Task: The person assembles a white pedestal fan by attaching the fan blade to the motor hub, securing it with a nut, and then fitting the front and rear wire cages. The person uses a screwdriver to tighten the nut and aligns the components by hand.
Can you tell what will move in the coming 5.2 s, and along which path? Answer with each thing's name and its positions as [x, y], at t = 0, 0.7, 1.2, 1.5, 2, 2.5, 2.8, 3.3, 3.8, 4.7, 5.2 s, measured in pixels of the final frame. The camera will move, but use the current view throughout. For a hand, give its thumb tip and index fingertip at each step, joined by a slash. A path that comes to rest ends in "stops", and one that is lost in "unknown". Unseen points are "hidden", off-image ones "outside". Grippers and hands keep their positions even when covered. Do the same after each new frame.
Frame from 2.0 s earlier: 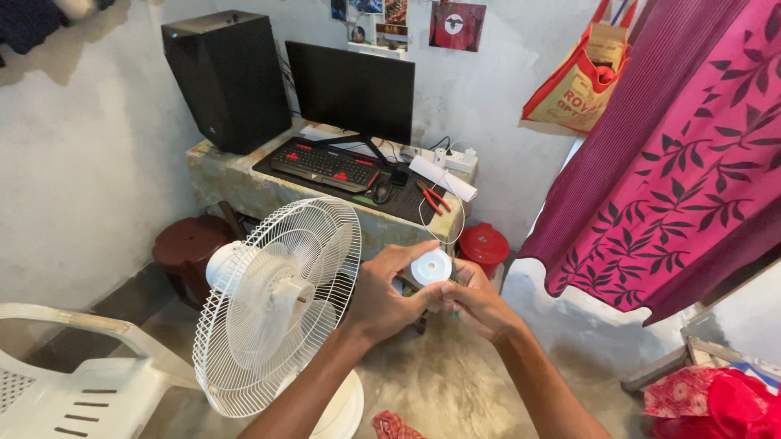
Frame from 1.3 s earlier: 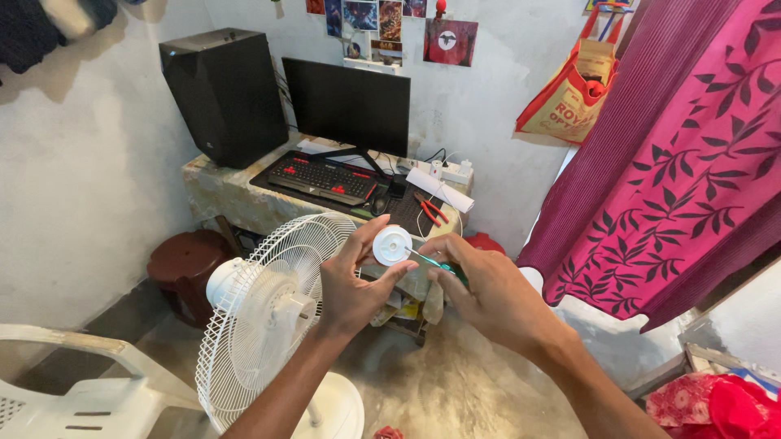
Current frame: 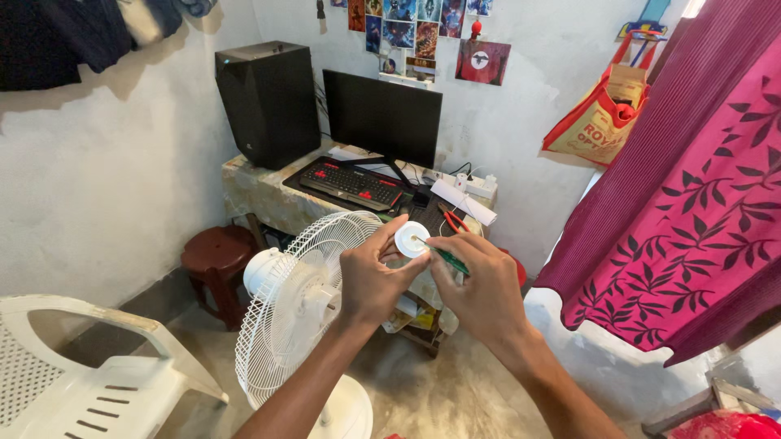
white round fan blade nut: [412, 239] [411, 233] [413, 237] [416, 238] [412, 240] [410, 240] [408, 236] [405, 239] [404, 241] [414, 256] [413, 273]
green-handled screwdriver: [448, 257] [447, 267] [459, 272] [455, 272] [453, 274] [450, 271] [447, 262] [451, 260] [455, 260] [443, 281] [438, 288]
left hand: [427, 256]/[403, 212] [426, 251]/[406, 207] [430, 254]/[406, 208] [432, 259]/[410, 209] [427, 259]/[406, 213] [426, 257]/[405, 213] [424, 252]/[402, 210] [423, 262]/[409, 215] [422, 264]/[409, 216] [419, 272]/[418, 230] [420, 291]/[416, 251]
right hand: [433, 259]/[431, 240] [430, 261]/[430, 244] [442, 262]/[445, 247] [440, 264]/[438, 248] [436, 266]/[434, 248] [433, 266]/[431, 246] [429, 255]/[428, 241] [432, 260]/[428, 243] [445, 268]/[434, 249] [423, 270]/[422, 261] [423, 289]/[424, 275]

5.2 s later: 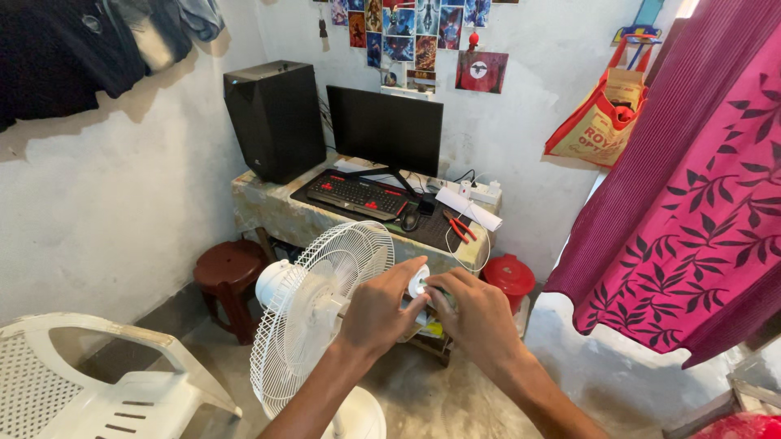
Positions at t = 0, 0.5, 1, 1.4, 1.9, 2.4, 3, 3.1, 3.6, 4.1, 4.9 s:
white round fan blade nut: [419, 282] [413, 288] [397, 277] [366, 274] [348, 285] [337, 287] [405, 282] [420, 280] [440, 277] [379, 237] [245, 218]
green-handled screwdriver: [444, 296] [437, 296] [434, 286] [397, 287] [379, 293] [401, 292] [428, 290] [442, 289] [462, 288] [426, 256] [443, 228]
left hand: [426, 299]/[422, 260] [422, 303]/[418, 265] [408, 292]/[398, 252] [376, 286]/[370, 250] [354, 295]/[351, 260] [347, 301]/[339, 259] [410, 297]/[405, 258] [425, 294]/[422, 257] [442, 293]/[439, 258] [390, 249]/[375, 216] [265, 222]/[226, 198]
right hand: [429, 298]/[430, 283] [425, 298]/[423, 284] [416, 289]/[416, 274] [377, 286]/[375, 276] [366, 294]/[365, 289] [351, 301]/[348, 284] [416, 294]/[417, 280] [432, 292]/[434, 280] [449, 288]/[450, 280] [425, 260]/[423, 252] [445, 230]/[438, 223]

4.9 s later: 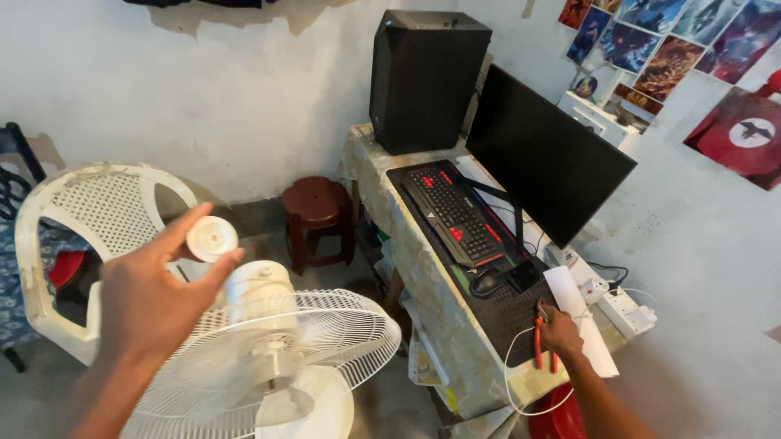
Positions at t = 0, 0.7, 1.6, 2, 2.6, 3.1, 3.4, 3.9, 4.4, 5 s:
white round fan blade nut: [211, 239] [184, 266] [202, 258] [119, 270] outside outside outside outside outside outside
green-handled screwdriver: [541, 312] [530, 304] [527, 279] [480, 244] [44, 343] outside hidden outside outside outside
left hand: [236, 255]/[203, 200] [210, 280]/[164, 237] [228, 270]/[186, 227] [157, 284]/[103, 229] outside outside outside outside outside outside
right hand: [541, 317]/[539, 300] [529, 313]/[533, 280] [524, 286]/[527, 273] [471, 249]/[475, 245] [22, 373]/[25, 312] outside unknown

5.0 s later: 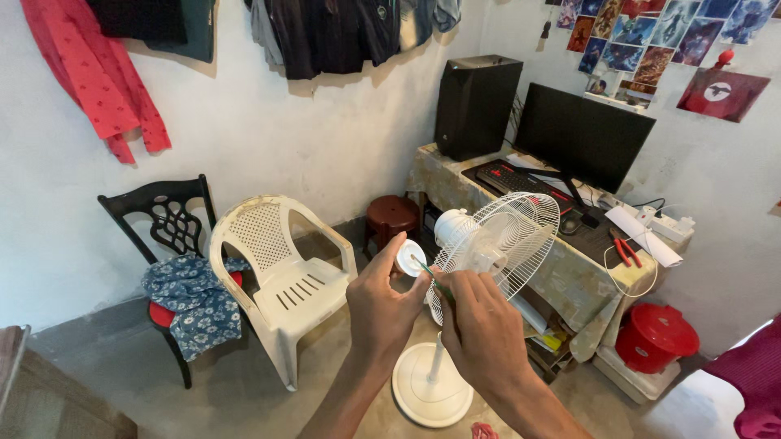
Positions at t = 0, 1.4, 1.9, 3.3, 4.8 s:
white round fan blade nut: [410, 257] [561, 347] [718, 349] [711, 283] [733, 249]
green-handled screwdriver: [438, 284] [623, 371] [760, 360] [739, 283] [747, 255]
left hand: [427, 274]/[401, 233] [571, 336]/[564, 336] [714, 332]/[688, 312] [584, 245]/[565, 223] [622, 237]/[614, 228]
right hand: [442, 300]/[438, 274] [596, 375]/[601, 369] [725, 358]/[700, 339] [710, 279]/[712, 277] [722, 257]/[715, 254]

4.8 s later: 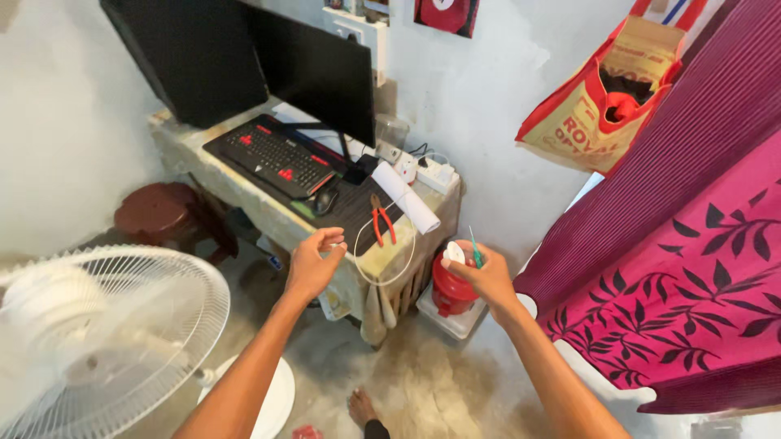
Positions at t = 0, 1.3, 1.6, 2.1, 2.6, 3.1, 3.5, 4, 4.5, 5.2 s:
white round fan blade nut: [453, 255] hidden hidden hidden outside outside stops
green-handled screwdriver: [476, 252] outside hidden outside outside outside outside hidden hidden hidden

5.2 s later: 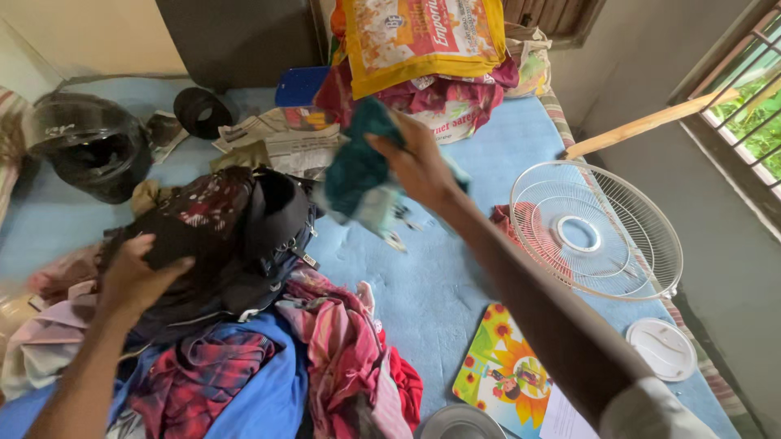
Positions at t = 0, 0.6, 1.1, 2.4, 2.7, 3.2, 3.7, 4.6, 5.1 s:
green-handled screwdriver: hidden [565, 270] [618, 355] [682, 341] [658, 288] [573, 302] [506, 313] [489, 278] [478, 256]
teal patterned cloth: [372, 171] [167, 318] stops
rust-orange cloth: [531, 238] [531, 238] [520, 249] [388, 267] stops
sunflower clipboard with paper: [525, 378] [525, 378] [525, 378] [636, 390] [600, 300] [449, 185] [436, 226] stops
round steel plate: [461, 426] [461, 426] [461, 426] [459, 437] [342, 302] [323, 283] [336, 296] stops
black-handled scissors: hidden hidden hidden [522, 323] [522, 323] [522, 323] [522, 323] [555, 324] [525, 223]
pink and grey striped cloth: [342, 360] [342, 360] [342, 360] [363, 395] [400, 384] stops
left hand: [190, 261]/[148, 234] [364, 265]/[364, 265] [485, 256]/[461, 262] [425, 404]/[417, 383] [312, 323]/[313, 321] [324, 312]/[329, 308] [385, 381]/[378, 372] [512, 196]/[498, 177] [358, 310]/[356, 300]
right hand: [373, 143]/[375, 142] [544, 273]/[538, 269] [597, 349]/[593, 349] [656, 362]/[671, 358] [635, 291]/[631, 291] [473, 214]/[482, 223] [486, 326]/[493, 312] [512, 353]/[512, 354] [464, 270]/[460, 247]

